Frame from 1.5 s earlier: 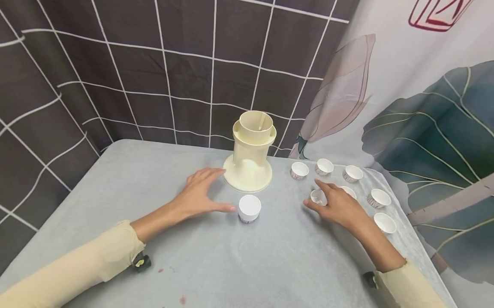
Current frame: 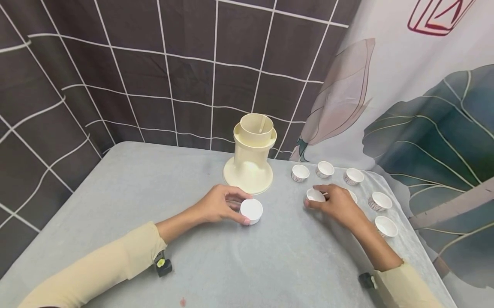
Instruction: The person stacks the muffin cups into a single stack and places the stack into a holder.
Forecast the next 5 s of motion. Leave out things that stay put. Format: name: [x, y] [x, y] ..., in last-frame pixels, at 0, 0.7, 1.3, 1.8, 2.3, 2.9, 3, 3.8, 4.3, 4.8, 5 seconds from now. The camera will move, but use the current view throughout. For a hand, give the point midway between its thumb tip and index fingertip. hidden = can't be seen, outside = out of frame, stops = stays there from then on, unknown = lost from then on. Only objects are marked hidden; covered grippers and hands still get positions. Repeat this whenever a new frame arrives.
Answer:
white paper muffin cup: [315, 197] [303, 194] [290, 192] [283, 191] [275, 190] [262, 196] [260, 198] [252, 206] stops
right hand: [313, 196] [301, 194] [288, 191] [280, 190] [271, 191] [259, 196] [257, 198] [251, 208] [252, 209] stops

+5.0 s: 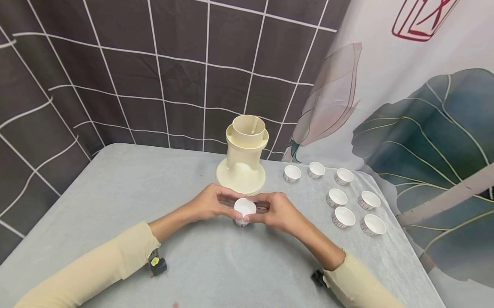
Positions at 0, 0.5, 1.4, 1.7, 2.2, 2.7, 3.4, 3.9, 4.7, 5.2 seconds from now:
right hand: [247, 211] [247, 212] [248, 212] [249, 213] [252, 213] [259, 212] [288, 200] [307, 199] [345, 206] [347, 213]

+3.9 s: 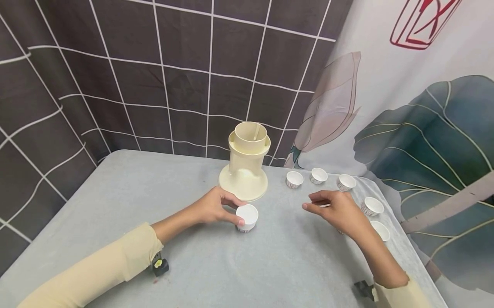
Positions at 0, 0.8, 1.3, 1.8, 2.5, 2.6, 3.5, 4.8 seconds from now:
white paper muffin cup: [347, 224] [347, 224] [347, 224] [345, 223] [343, 222] [342, 222] [314, 210] [277, 202]
right hand: [309, 204] [347, 211] [350, 219] [349, 224] [347, 223] [346, 223] [314, 210] [276, 200]

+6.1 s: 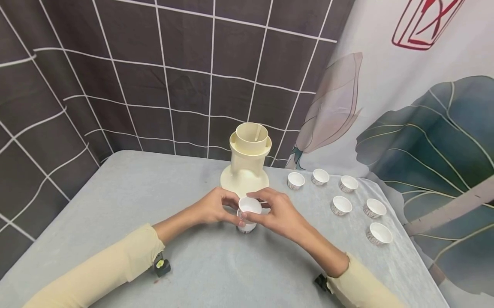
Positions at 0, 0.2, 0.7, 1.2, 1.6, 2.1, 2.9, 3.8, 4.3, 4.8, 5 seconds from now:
right hand: [248, 207] [248, 211] [249, 216] [251, 218] [250, 220] [251, 220] [250, 218] [254, 220] [257, 222] [261, 221] [264, 219]

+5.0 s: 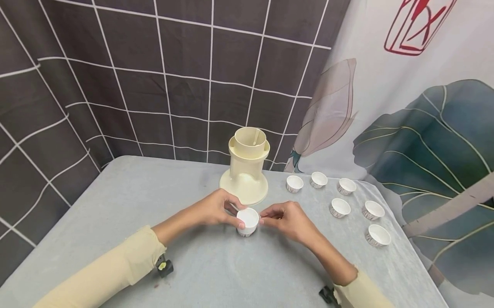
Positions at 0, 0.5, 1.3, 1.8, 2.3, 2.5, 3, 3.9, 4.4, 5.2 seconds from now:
white paper muffin cup: [340, 208] [340, 208] [340, 208] hidden hidden hidden [334, 209] [326, 205] [307, 203] [287, 199]
right hand: [263, 221] [274, 212] [300, 201] [319, 197] [334, 204] [339, 205] [342, 215] [331, 209] [310, 203] [288, 196]

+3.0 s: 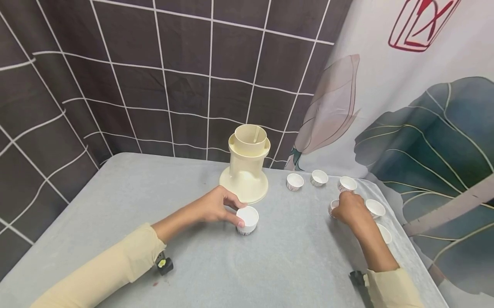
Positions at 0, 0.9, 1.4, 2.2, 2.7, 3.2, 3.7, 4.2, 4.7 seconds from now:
white paper muffin cup: [335, 208] [327, 204] [307, 202] [288, 198] [271, 199] [257, 206] [250, 211] [247, 216] [247, 218]
right hand: [343, 213] [331, 208] [311, 202] [289, 195] [270, 197] [256, 204] [250, 209] [246, 216] [251, 219]

